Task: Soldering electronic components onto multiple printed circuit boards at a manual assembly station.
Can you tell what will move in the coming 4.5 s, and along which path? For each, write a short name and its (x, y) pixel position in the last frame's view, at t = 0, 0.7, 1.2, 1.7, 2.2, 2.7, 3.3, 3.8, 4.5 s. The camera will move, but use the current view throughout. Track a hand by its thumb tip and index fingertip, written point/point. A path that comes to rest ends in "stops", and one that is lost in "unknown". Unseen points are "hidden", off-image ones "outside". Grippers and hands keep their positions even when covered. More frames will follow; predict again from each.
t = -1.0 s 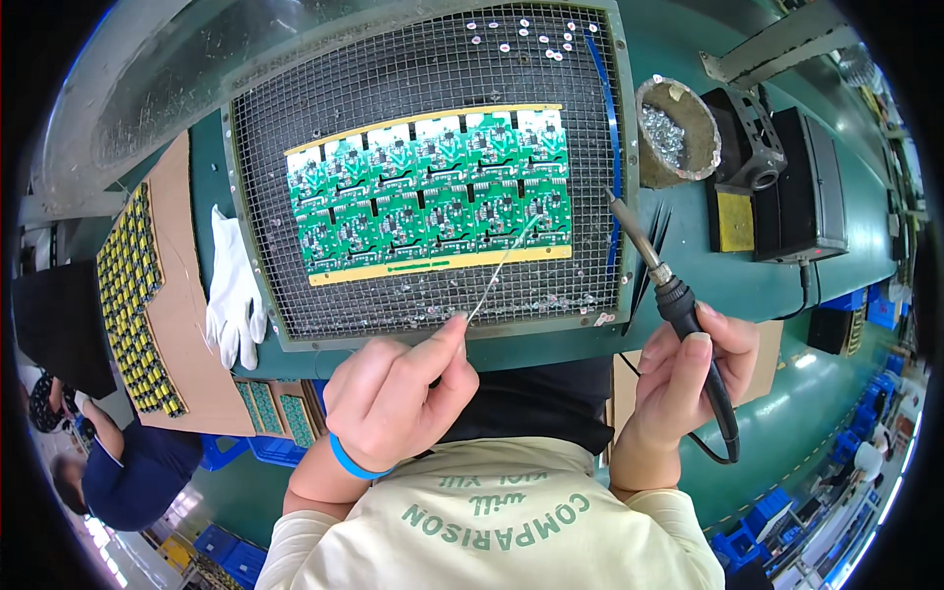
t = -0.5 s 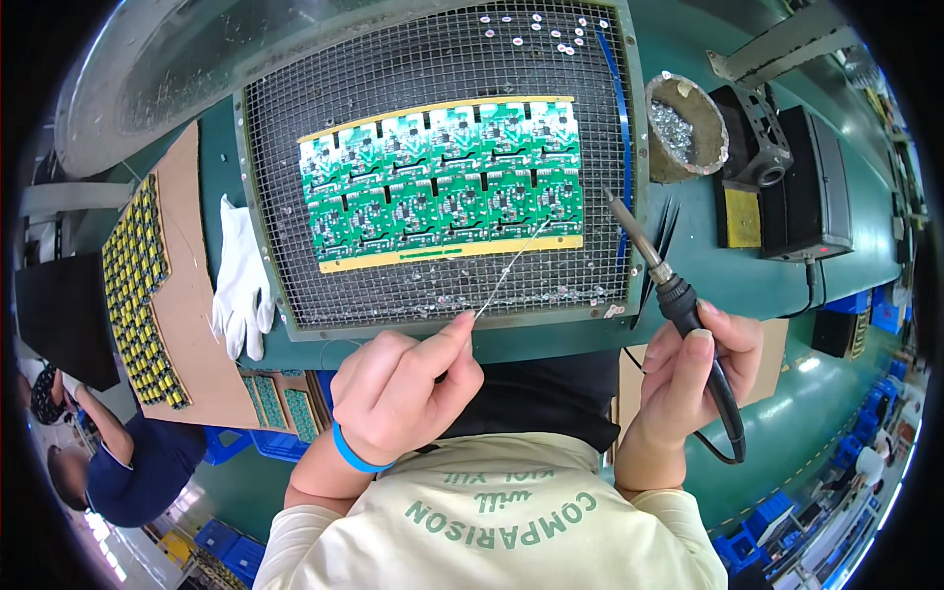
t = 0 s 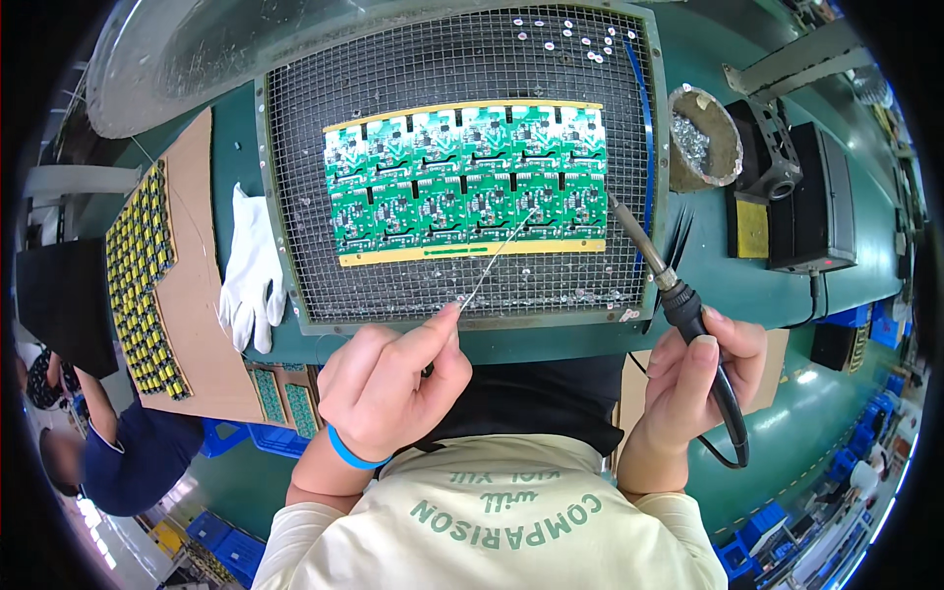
black soldering iron: (683, 308) (675, 304) (672, 307) (666, 312) (662, 313) (645, 308) (583, 293) (559, 301) (606, 303)
silver solder wire: (479, 280) (480, 270) (485, 280) (490, 289) (458, 288) (447, 265) (449, 266) (444, 263) (439, 265)
right hand: (700, 342)/(709, 319) (694, 338)/(704, 316) (689, 343)/(699, 320) (680, 348)/(693, 326) (681, 349)/(690, 323) (667, 345)/(678, 322) (590, 324)/(618, 305) (545, 338)/(587, 312) (609, 353)/(642, 323)

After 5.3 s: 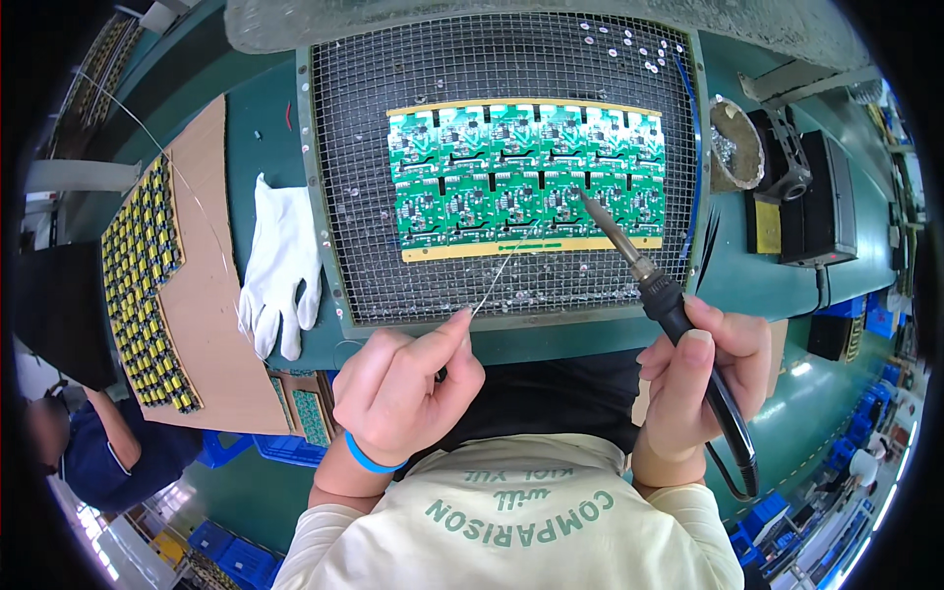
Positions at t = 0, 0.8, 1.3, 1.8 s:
black soldering iron: (662, 299) (642, 298) (603, 288) (597, 294)
silver solder wire: (491, 283) (472, 256) (479, 259) (471, 260)
left hand: (444, 337)/(459, 314) (433, 310)/(442, 286) stops
right hand: (676, 339)/(696, 315) (656, 336)/(675, 309) (606, 324)/(638, 298) (590, 338)/(630, 305)

